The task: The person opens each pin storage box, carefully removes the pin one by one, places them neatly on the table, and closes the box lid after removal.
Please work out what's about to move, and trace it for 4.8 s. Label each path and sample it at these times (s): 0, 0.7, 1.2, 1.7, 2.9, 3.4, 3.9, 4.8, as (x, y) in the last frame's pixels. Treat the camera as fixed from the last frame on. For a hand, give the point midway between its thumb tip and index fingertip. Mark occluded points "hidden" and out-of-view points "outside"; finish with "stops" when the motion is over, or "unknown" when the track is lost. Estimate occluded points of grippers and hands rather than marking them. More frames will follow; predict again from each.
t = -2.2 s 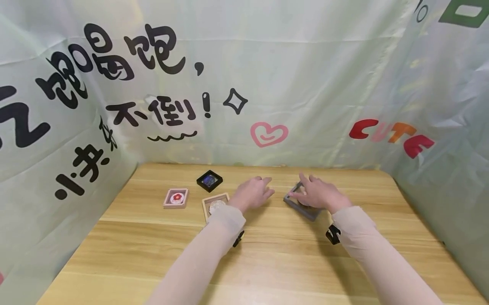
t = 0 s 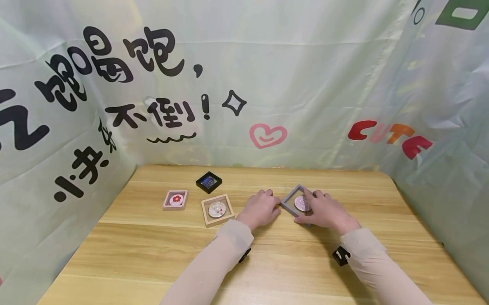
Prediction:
gray square pin display box: (301, 203) (300, 205) (298, 207) (296, 210) (290, 220) (286, 225) (282, 229) (276, 226)
round pink-lilac pin: (302, 203) (300, 205) (299, 207) (299, 210) (292, 220) (288, 225) (284, 228) (278, 226)
left hand: (285, 209) (282, 211) (281, 213) (280, 216) (272, 230) (269, 236) (266, 238) (263, 233)
right hand: (304, 206) (303, 208) (305, 212) (304, 215) (297, 224) (292, 230) (288, 231) (283, 228)

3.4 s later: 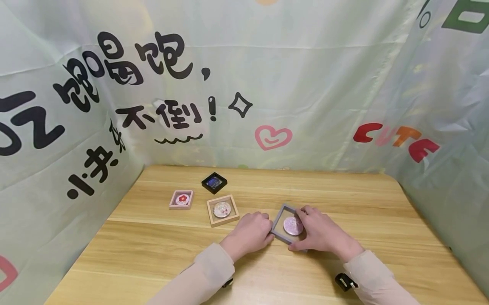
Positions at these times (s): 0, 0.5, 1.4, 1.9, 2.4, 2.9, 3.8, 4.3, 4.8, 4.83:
gray square pin display box: (290, 226) (286, 230) (281, 227) (278, 226) (274, 227) (272, 228) (268, 232) (264, 225) stops
round pink-lilac pin: (293, 226) (288, 229) (283, 226) (279, 226) (275, 227) (272, 228) (268, 231) (263, 224) stops
left hand: (274, 237) (270, 239) (268, 234) (266, 229) (263, 224) (260, 225) (260, 231) (256, 225) stops
right hand: (296, 231) (292, 232) (287, 229) (283, 229) (278, 229) (276, 231) (271, 234) (271, 226) (273, 221) (272, 222)

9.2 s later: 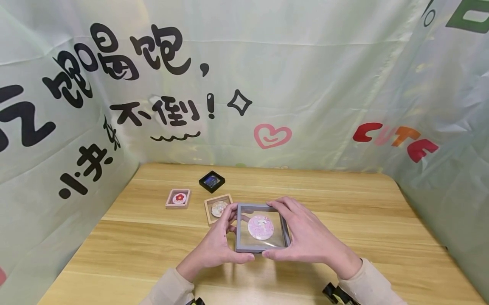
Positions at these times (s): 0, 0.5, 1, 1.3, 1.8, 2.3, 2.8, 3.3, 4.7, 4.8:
right hand: (267, 229) (268, 229) (268, 229) (269, 229) (269, 227) (269, 221) (271, 216) (273, 211) (277, 205) (277, 203)

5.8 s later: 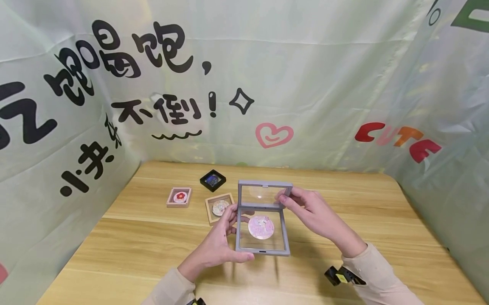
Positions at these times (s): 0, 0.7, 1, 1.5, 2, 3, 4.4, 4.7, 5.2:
right hand: (282, 200) (284, 199) (285, 198) (285, 196) (286, 196) (296, 193) (266, 227) (264, 229) (262, 231)

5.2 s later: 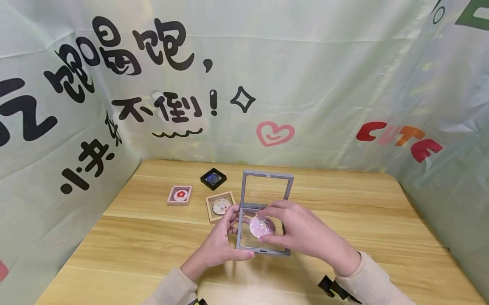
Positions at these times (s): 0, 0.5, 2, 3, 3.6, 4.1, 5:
round pink-lilac pin: (262, 227) (263, 227) (266, 224) (277, 220) (287, 217) (295, 215) (303, 223)
right hand: (262, 230) (262, 232) (265, 227) (276, 223) (287, 219) (295, 217) (304, 224)

